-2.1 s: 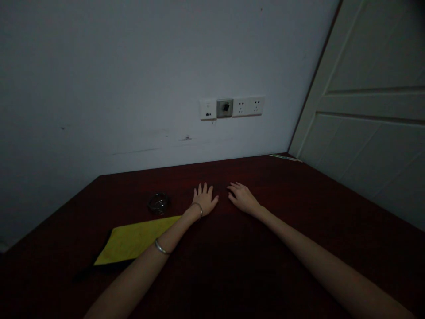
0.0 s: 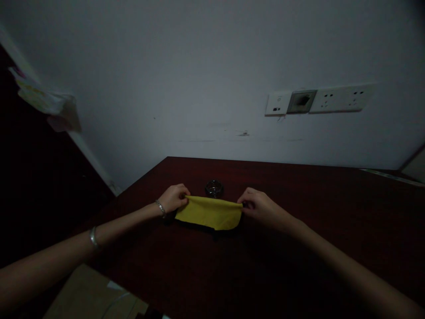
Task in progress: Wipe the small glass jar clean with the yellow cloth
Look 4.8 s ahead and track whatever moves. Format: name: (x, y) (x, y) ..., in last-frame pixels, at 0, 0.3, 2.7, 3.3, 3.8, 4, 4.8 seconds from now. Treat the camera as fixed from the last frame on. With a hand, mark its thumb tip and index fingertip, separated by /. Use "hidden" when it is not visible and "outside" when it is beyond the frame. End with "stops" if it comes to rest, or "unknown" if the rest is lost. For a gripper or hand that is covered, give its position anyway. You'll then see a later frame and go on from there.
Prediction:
yellow cloth with black trim: (210, 214) (215, 198) (218, 192) (270, 196) (308, 217) (307, 216) (305, 215)
small glass jar: (214, 189) (214, 189) (217, 180) (269, 182) (313, 197) (316, 197) (333, 195)
left hand: (186, 199)/(190, 200) (191, 193)/(195, 193) (208, 168)/(215, 170) (256, 169)/(263, 169) (293, 184)/(300, 183) (291, 185)/(298, 185) (289, 179)/(291, 175)
right hand: (243, 207)/(237, 208) (242, 188)/(237, 188) unknown

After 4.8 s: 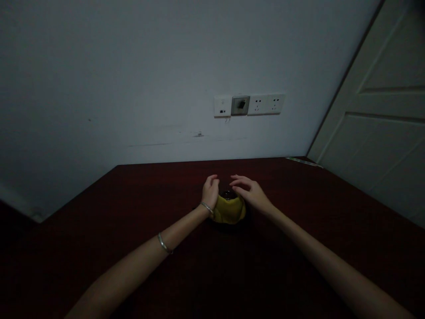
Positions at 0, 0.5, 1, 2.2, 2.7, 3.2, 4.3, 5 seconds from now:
yellow cloth with black trim: (228, 211) (222, 209) (226, 207) (242, 182) (237, 186) (230, 192) stops
small glass jar: (228, 195) (228, 195) (228, 195) (228, 195) (223, 198) (221, 200) stops
left hand: (216, 180)/(218, 176) (204, 171)/(204, 164) (209, 167)/(209, 158) (221, 182)/(222, 175) (226, 213)/(221, 180) (228, 216)/(220, 181) (232, 214)/(226, 192) (232, 214)/(225, 193)
right hand: (232, 187)/(229, 186) (232, 204)/(230, 203) (229, 190)/(231, 193) (241, 182)/(238, 179) (242, 190)/(229, 180) (228, 203)/(220, 184) (228, 200)/(220, 187) (230, 205)/(221, 192)

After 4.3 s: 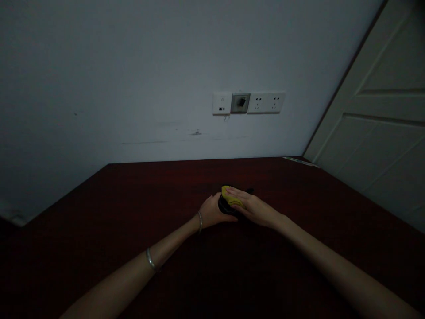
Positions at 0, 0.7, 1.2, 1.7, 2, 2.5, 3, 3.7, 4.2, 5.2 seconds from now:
yellow cloth with black trim: (232, 198) (233, 200) (235, 200) (231, 201) (228, 202) (232, 199) (235, 194) (241, 187) (236, 194) (229, 199)
small glass jar: (226, 206) (225, 207) (224, 206) (224, 202) (225, 201) (227, 207) (230, 207) (234, 213) stops
left hand: (238, 221)/(229, 196) (236, 221)/(228, 197) (237, 221)/(227, 199) (237, 220)/(229, 195) (236, 220)/(228, 197) (237, 221)/(230, 196) (239, 228)/(222, 188) (227, 197)/(231, 189) (215, 183)/(223, 177) (229, 212)/(235, 189)
right hand: (233, 207)/(224, 192) (235, 212)/(225, 197) (237, 217)/(223, 205) unknown

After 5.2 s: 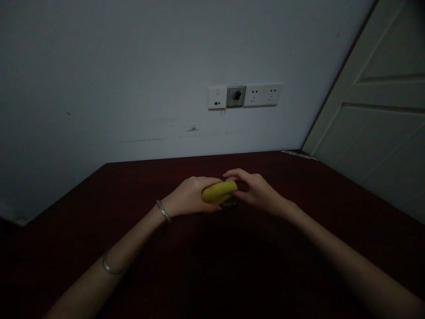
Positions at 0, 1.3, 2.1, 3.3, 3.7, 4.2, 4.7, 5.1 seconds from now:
yellow cloth with black trim: (218, 192) (222, 198) (215, 194) (237, 195) (233, 196) (234, 197) (232, 200) (227, 212)
small glass jar: (228, 203) (231, 195) (231, 191) (233, 180) (225, 185) (227, 185) (236, 180) (242, 176)
left hand: (219, 206)/(225, 183) (214, 199)/(224, 198) (221, 207)/(228, 196) (229, 211)/(239, 189) (229, 205)/(235, 192) (232, 203)/(233, 194) (230, 201)/(227, 193) (216, 223)/(229, 210)
right hand: (231, 192)/(223, 178) (229, 210)/(223, 184) (230, 203)/(223, 178) (234, 192)/(236, 170) (232, 194)/(227, 181) (233, 194)/(232, 179) unknown

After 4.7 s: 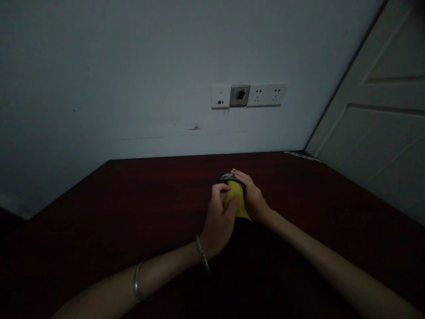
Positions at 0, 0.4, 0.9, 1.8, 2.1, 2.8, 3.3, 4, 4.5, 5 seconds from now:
yellow cloth with black trim: (235, 198) (230, 210) (221, 220) (221, 220) (221, 220) (233, 207) (230, 164) (225, 167) (218, 162) (215, 152)
small glass jar: (239, 178) (246, 174) (240, 175) (221, 181) (214, 179) (214, 182) (220, 192) (219, 195) (214, 190) (206, 183)
left hand: (234, 199)/(231, 191) (220, 221)/(233, 208) (232, 213)/(232, 199) (230, 196)/(216, 172) (225, 189)/(210, 171) (223, 194)/(211, 173) (228, 212)/(220, 179) (229, 213)/(221, 182) (225, 206)/(213, 178) (219, 196)/(204, 169)

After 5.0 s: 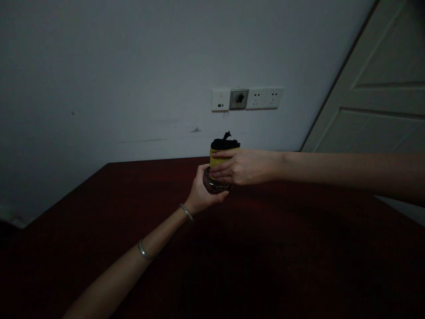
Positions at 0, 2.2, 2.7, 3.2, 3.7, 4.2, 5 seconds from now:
yellow cloth with black trim: (223, 152) hidden (242, 198) (244, 201) (244, 201) (246, 199) (220, 188)
small glass jar: (216, 183) (215, 190) (218, 193) (220, 197) (220, 199) (220, 201) (218, 205)
left hand: (229, 194)/(213, 169) (222, 202)/(214, 182) (224, 205)/(216, 183) (225, 212)/(219, 189) (225, 215)/(219, 189) (223, 218)/(218, 190) (222, 225)/(217, 197)

